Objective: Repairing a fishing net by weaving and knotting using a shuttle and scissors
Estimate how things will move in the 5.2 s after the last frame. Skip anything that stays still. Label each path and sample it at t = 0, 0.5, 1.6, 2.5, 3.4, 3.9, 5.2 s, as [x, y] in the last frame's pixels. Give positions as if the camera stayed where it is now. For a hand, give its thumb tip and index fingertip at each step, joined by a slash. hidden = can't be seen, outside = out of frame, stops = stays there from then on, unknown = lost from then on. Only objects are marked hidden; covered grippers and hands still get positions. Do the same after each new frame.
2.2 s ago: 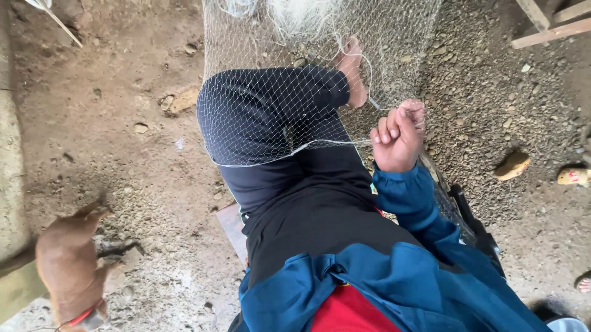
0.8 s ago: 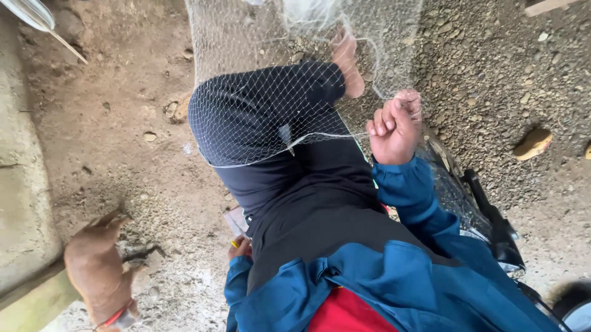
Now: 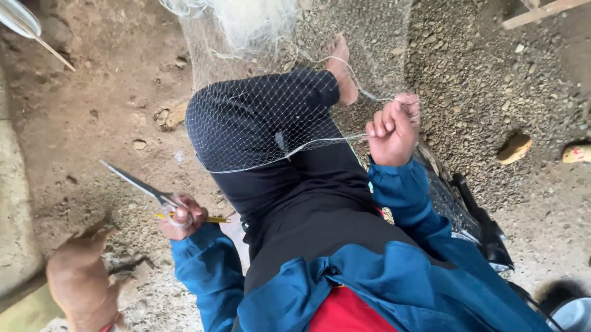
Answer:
white fishing net: [295, 69] [299, 71] [299, 69] [298, 69] [299, 77] [272, 78] [264, 75]
yellow netting shuttle: [192, 218] [233, 201] hidden hidden [212, 178] [212, 170] [215, 161]
metal scissors: [152, 192] [247, 176] hidden hidden hidden hidden hidden
left hand: [114, 234]/[102, 235] [260, 204]/[258, 193] [106, 234]/[99, 248] [122, 231]/[108, 246] [216, 156]/[213, 162] [220, 155]/[219, 161] [226, 152]/[227, 154]
right hand: [396, 103]/[401, 105] [402, 109]/[405, 109] [399, 105]/[395, 127] [398, 99]/[401, 106] [390, 111]/[389, 123] [358, 104]/[366, 98] [257, 79]/[248, 61]

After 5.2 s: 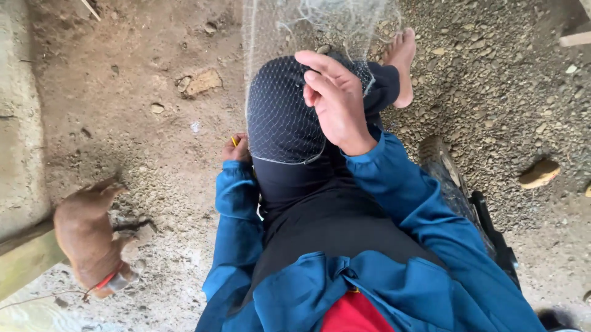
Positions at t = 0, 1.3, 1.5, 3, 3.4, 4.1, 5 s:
white fishing net: [300, 60] [320, 71] [318, 69] [329, 64] [307, 65] [304, 71] [318, 77]
yellow netting shuttle: [235, 144] [302, 116] [299, 114] [319, 124] [399, 161] [421, 191] [456, 226]
left hand: [248, 136]/[248, 138] [292, 125]/[303, 109] [289, 125]/[297, 109] [337, 119]/[349, 103] [430, 180]/[432, 178] [450, 214]/[457, 209] [476, 235]/[498, 240]
right hand: [310, 75]/[303, 53] [321, 108]/[316, 97] [316, 107]/[312, 98] [327, 111]/[327, 107] [328, 104]/[326, 96] [340, 108]/[330, 102] [355, 135]/[348, 133]

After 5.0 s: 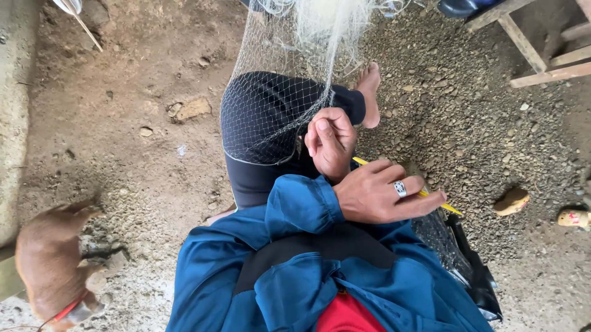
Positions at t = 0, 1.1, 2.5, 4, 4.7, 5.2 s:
white fishing net: [286, 66] [287, 69] [292, 68] [287, 69] [277, 74] [275, 74]
yellow netting shuttle: [406, 186] [434, 220] [286, 142] [259, 127] [308, 296] [270, 197]
left hand: [424, 193]/[443, 195] [450, 228]/[469, 235] [272, 148]/[288, 139] [270, 131]/[296, 125] [297, 281]/[308, 278] [271, 201]/[274, 175]
right hand: [321, 121]/[314, 120] [322, 118]/[314, 116] [310, 133]/[307, 130] [302, 138]/[300, 134] [299, 134]/[297, 135] [297, 141]/[295, 138]

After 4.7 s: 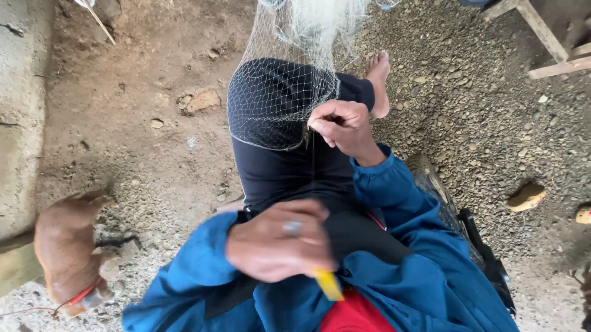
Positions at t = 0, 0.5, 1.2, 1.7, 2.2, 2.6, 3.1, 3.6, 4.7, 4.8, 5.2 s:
white fishing net: [291, 60] [289, 61] [294, 54] [291, 56] [296, 56] [298, 61] [293, 65] [291, 65] [301, 67] [301, 66] [309, 58]
yellow netting shuttle: [323, 277] [282, 185] [303, 130] [301, 134] [312, 116] [233, 92] [259, 127] [329, 232] [305, 207] [290, 187] [278, 82]
left hand: [312, 261]/[323, 259] [283, 189]/[287, 163] [296, 133]/[302, 121] [298, 136]/[301, 124] [312, 117]/[316, 97] [215, 70]/[230, 67] [294, 123]/[305, 127] [331, 247]/[340, 244] [325, 204]/[338, 191] [316, 180]/[333, 172] [309, 89]/[323, 98]
right hand: [313, 121]/[311, 122] [310, 128]/[308, 126] [325, 122]/[323, 119] [322, 124]/[320, 121] [314, 120]/[317, 120] [314, 118]/[314, 122] [326, 123]/[324, 126] [322, 128]/[318, 124] [328, 121]/[326, 116] [340, 113]/[327, 118] [344, 115]/[327, 123]

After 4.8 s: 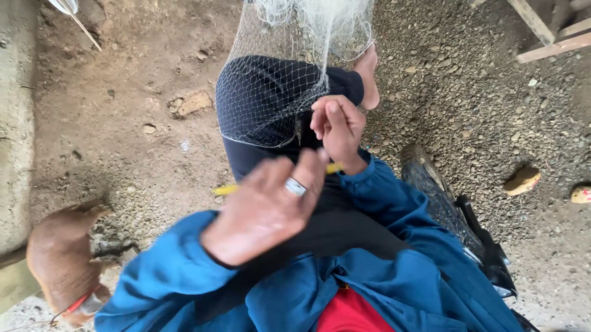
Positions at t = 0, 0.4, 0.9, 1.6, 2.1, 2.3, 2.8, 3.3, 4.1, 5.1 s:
white fishing net: [284, 57] [292, 48] [290, 46] [277, 60] [277, 59] [275, 57] [278, 58] [286, 62] [282, 62] [312, 32]
yellow netting shuttle: [279, 179] [259, 72] [287, 99] [315, 195] [320, 188] [318, 185] [358, 210] [363, 230] [344, 252] [272, 52]
left hand: [304, 170]/[320, 161] [291, 78]/[306, 86] [311, 104]/[329, 110] [311, 196]/[321, 192] [316, 187]/[323, 185] [315, 184]/[324, 184] [352, 212]/[361, 206] [356, 229]/[368, 224] [341, 247]/[356, 247] [295, 54]/[283, 92]
right hand: [327, 103]/[315, 109] [331, 105]/[315, 114] [325, 111]/[314, 130] [312, 114]/[303, 108] [313, 104]/[313, 106] [314, 103]/[310, 102] [330, 86]/[332, 84] [330, 109]/[343, 99] [294, 123]/[296, 119] [296, 105]/[297, 100]

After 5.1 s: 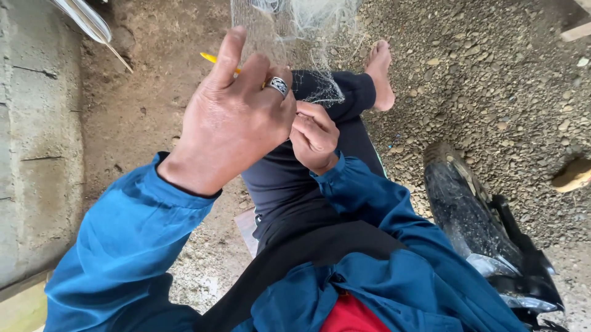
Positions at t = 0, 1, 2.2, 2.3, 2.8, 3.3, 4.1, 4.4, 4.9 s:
white fishing net: [295, 46] [289, 41] [277, 63] [280, 62] [283, 60] [285, 58] [286, 59] [291, 55] [298, 53]
yellow netting shuttle: [248, 76] [304, 111] [409, 221] [411, 222] [346, 170] [239, 141] [283, 133] [289, 131] [314, 123]
left hand: [271, 75]/[264, 113] [333, 125]/[332, 133] [426, 221]/[424, 232] [427, 222]/[426, 232] [359, 178]/[370, 173] [242, 142]/[241, 139] [274, 139]/[289, 130] [277, 137]/[291, 128] [296, 131]/[317, 121]
right hand: [288, 120]/[286, 115] [305, 128]/[313, 143] [335, 122]/[324, 124] [331, 123]/[322, 123] [328, 118]/[324, 119] [333, 121]/[332, 120] [334, 122]/[328, 120] [329, 124]/[326, 122] [334, 122]/[332, 118]

